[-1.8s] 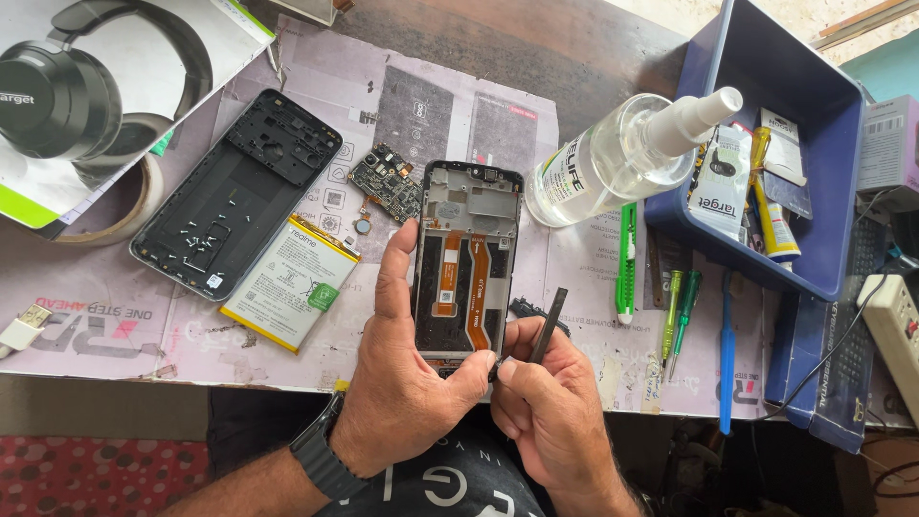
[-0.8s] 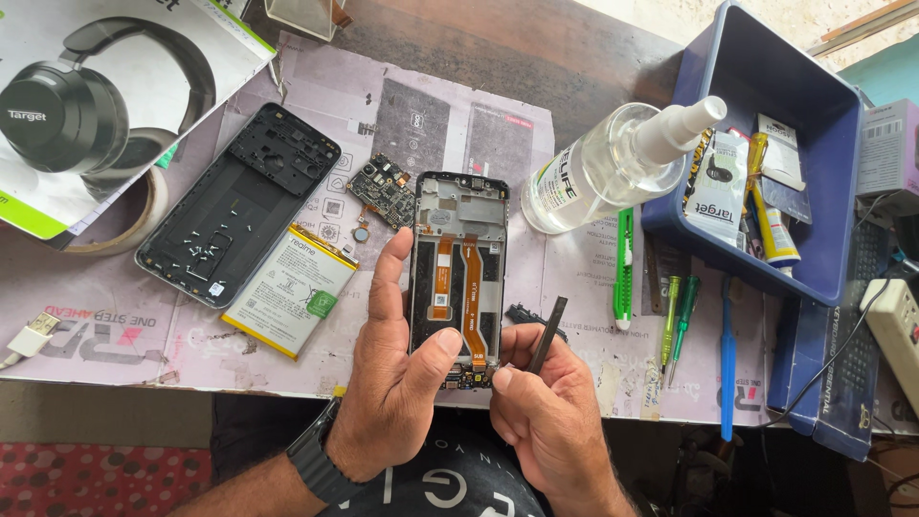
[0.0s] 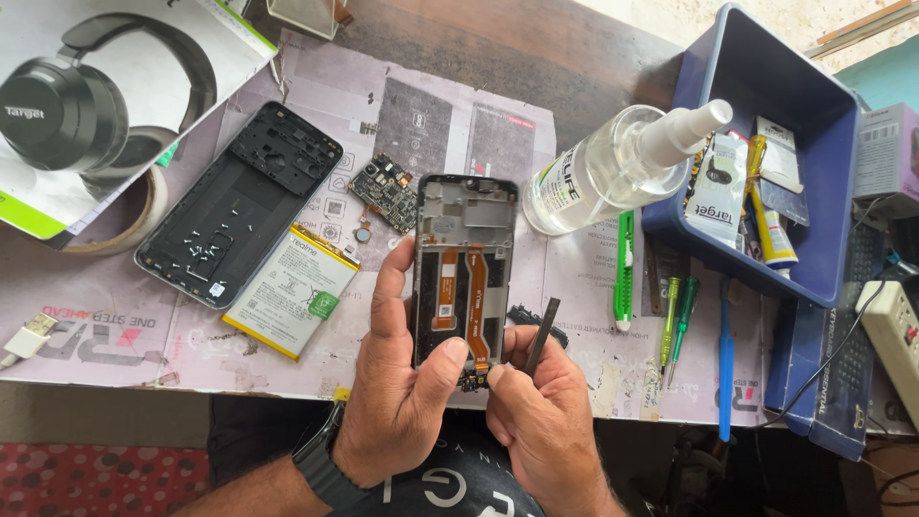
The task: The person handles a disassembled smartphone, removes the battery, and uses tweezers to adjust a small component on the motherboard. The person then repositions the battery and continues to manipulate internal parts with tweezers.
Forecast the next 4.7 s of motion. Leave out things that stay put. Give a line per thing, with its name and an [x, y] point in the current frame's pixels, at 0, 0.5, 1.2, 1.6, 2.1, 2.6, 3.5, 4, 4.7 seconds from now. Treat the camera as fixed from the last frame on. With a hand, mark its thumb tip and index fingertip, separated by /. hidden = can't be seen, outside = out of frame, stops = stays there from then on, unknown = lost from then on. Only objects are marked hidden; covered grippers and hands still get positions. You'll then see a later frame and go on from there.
left hand: [447, 347]/[403, 244] [438, 339]/[406, 241] [428, 324]/[419, 244] [428, 325]/[417, 243] [479, 369]/[418, 239] [478, 370]/[418, 236] [439, 338]/[418, 237] [425, 337]/[417, 240] [422, 335]/[415, 243]
right hand: [500, 367]/[497, 350] [517, 369]/[497, 356] [523, 359]/[497, 352] [531, 364]/[505, 354] [517, 356]/[499, 343] [508, 353]/[502, 345] [507, 349]/[502, 348] [511, 350]/[504, 345] [526, 352]/[506, 348]

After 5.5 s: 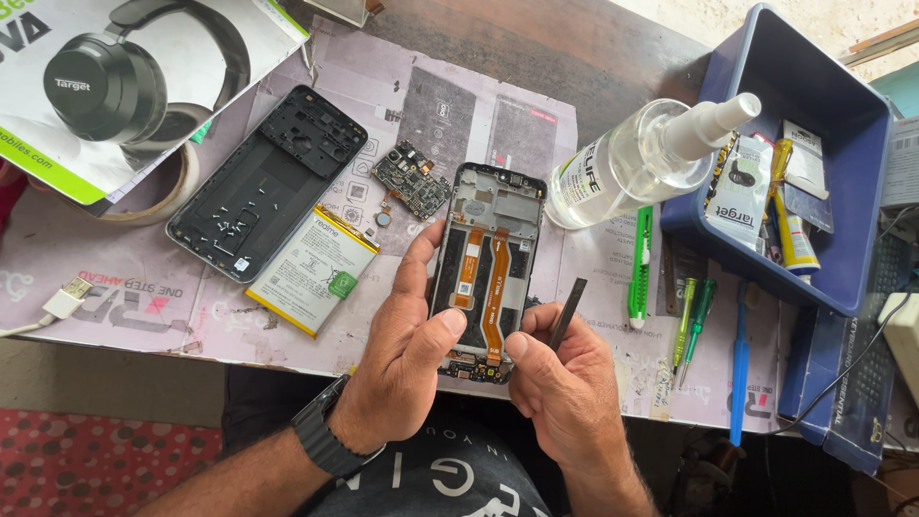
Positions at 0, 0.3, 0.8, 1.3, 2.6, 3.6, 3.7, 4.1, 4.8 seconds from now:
dark metal tweezers: [561, 325] [557, 324] [560, 324] [564, 327] [585, 337] [572, 326] [573, 325] [569, 327] [563, 324]
right hand: [523, 340]/[520, 330] [524, 340]/[521, 329] [524, 341]/[520, 331] [520, 338]/[519, 338] [544, 338]/[539, 351] [530, 340]/[524, 342] stops

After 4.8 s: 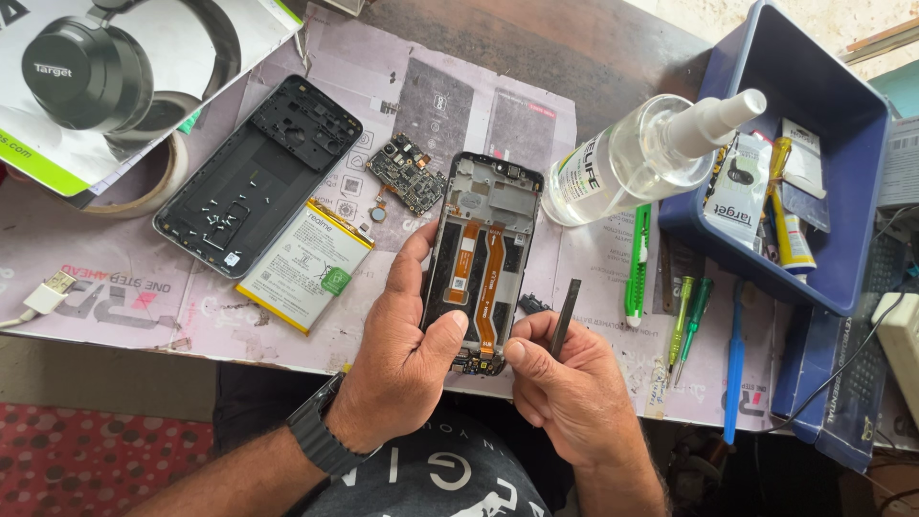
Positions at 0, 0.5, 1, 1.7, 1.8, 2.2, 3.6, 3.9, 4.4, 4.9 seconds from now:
smartphone frame with orange flex cables: [481, 264] [478, 272] [516, 388] [436, 390] [426, 388] [436, 409] [423, 373] [426, 379] [450, 362] [458, 321]
dark metal tweezers: [561, 327] [598, 325] [675, 374] [671, 297] [641, 306] [657, 303] [657, 303] [657, 303] [657, 303] [599, 296]
left hand: [448, 322]/[439, 223] [450, 317]/[432, 230] [550, 360]/[611, 298] [491, 340]/[479, 346] [476, 333]/[466, 342] [468, 353]/[460, 370] [438, 290]/[440, 316] [429, 301]/[428, 302] [458, 304]/[463, 281] [449, 275]/[460, 246]
right hand: [521, 342]/[516, 345] [521, 353]/[511, 341] [547, 396]/[539, 382] [598, 334]/[603, 329] [602, 335]/[616, 323] [528, 376]/[532, 326] [475, 338]/[467, 289] [474, 339]/[470, 293] [518, 345]/[519, 301] [604, 360]/[601, 317]

